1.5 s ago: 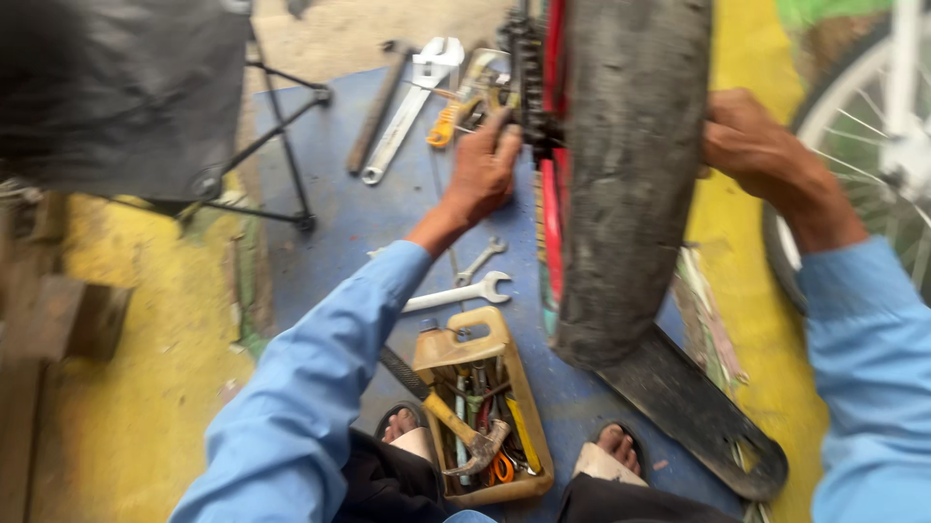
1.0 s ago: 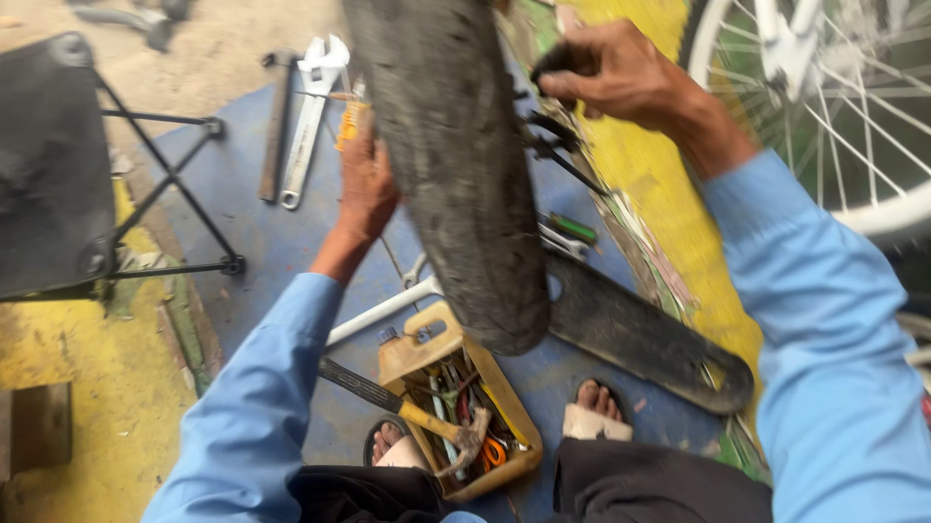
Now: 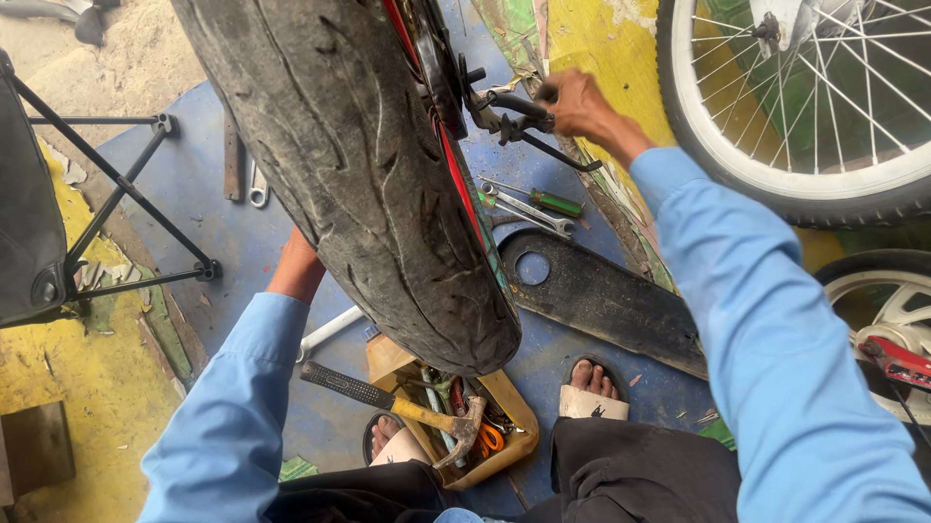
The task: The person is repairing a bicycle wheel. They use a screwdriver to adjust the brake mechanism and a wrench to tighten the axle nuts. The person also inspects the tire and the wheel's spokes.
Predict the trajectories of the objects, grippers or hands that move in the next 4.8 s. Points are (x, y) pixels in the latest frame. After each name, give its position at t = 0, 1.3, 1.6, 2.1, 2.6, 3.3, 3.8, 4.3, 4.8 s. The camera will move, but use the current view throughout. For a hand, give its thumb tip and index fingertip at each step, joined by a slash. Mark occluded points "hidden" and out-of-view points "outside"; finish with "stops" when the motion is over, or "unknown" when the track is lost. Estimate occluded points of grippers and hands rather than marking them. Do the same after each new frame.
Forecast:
black metal kickstand: (527, 131) (562, 116) (572, 153) (563, 178) (576, 193) stops
left hand: (354, 177)/(354, 158) (351, 161)/(344, 132) (362, 160)/(347, 130) (353, 156)/(351, 132) (352, 163)/(339, 126) (367, 153)/(360, 142) (368, 156)/(361, 145) (370, 159)/(361, 145) (316, 134)/(346, 114)
right hand: (530, 113)/(538, 112) (571, 54)/(575, 60) (558, 103)/(573, 106) (558, 152)/(577, 149) (531, 68)/(534, 76) (483, 88)/(477, 63) (483, 41)/(511, 92) (490, 53)/(501, 85) (484, 64)/(485, 66)

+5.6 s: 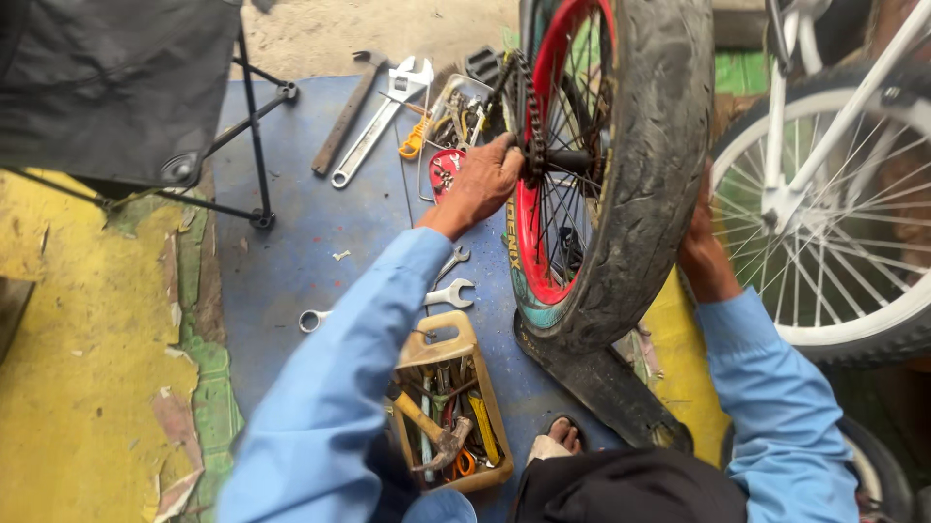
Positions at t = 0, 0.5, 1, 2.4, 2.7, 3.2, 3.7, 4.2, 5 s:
red-rimmed bicycle wheel with fat tire: (608, 160) (601, 168) (601, 185) (598, 221) (605, 224) (602, 219) (605, 222) (599, 222) (578, 252)
bicycle chain: (529, 109) (529, 109) (529, 109) (523, 161) (516, 172) (513, 180) (501, 174) (492, 169) (484, 199)
left hand: (516, 148)/(522, 145) (520, 147)/(520, 155) (528, 158)/(528, 171) (557, 217)/(528, 202) (550, 231)/(532, 228) (542, 253)/(526, 247) (543, 269)/(539, 261) (530, 249)/(526, 249) (499, 243)/(502, 238)
right hand: (661, 150)/(635, 159) (722, 149)/(647, 123) (665, 177)/(634, 161) (696, 141)/(643, 156) (726, 134)/(665, 139) (729, 117)/(684, 124) (722, 144)/(670, 138) (712, 147)/(660, 155) (718, 218)/(656, 200)

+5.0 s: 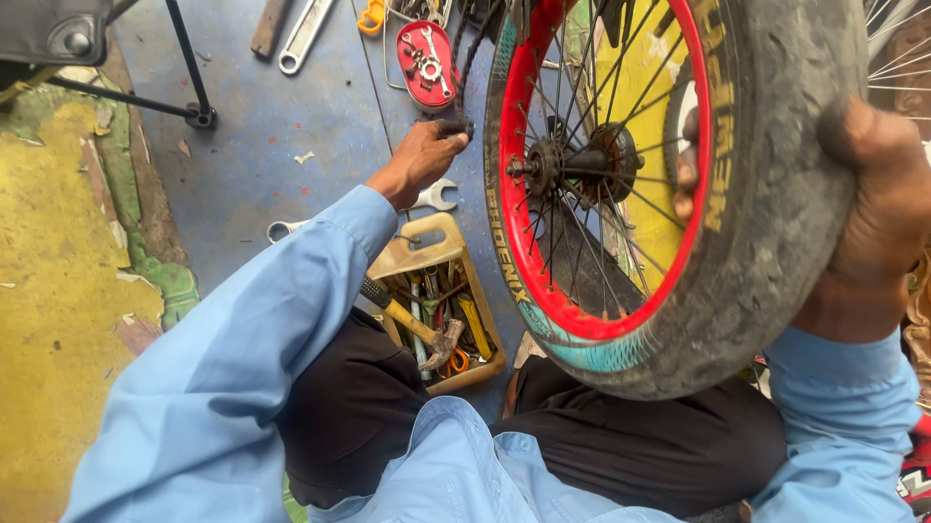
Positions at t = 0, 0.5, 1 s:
red-rimmed bicycle wheel with fat tire: (640, 167) (664, 213) (661, 244)
left hand: (472, 135)/(471, 129) (495, 140)/(476, 160) (486, 183)/(482, 197)
right hand: (862, 134)/(736, 99) (899, 211)/(789, 180) (891, 221)/(789, 203)

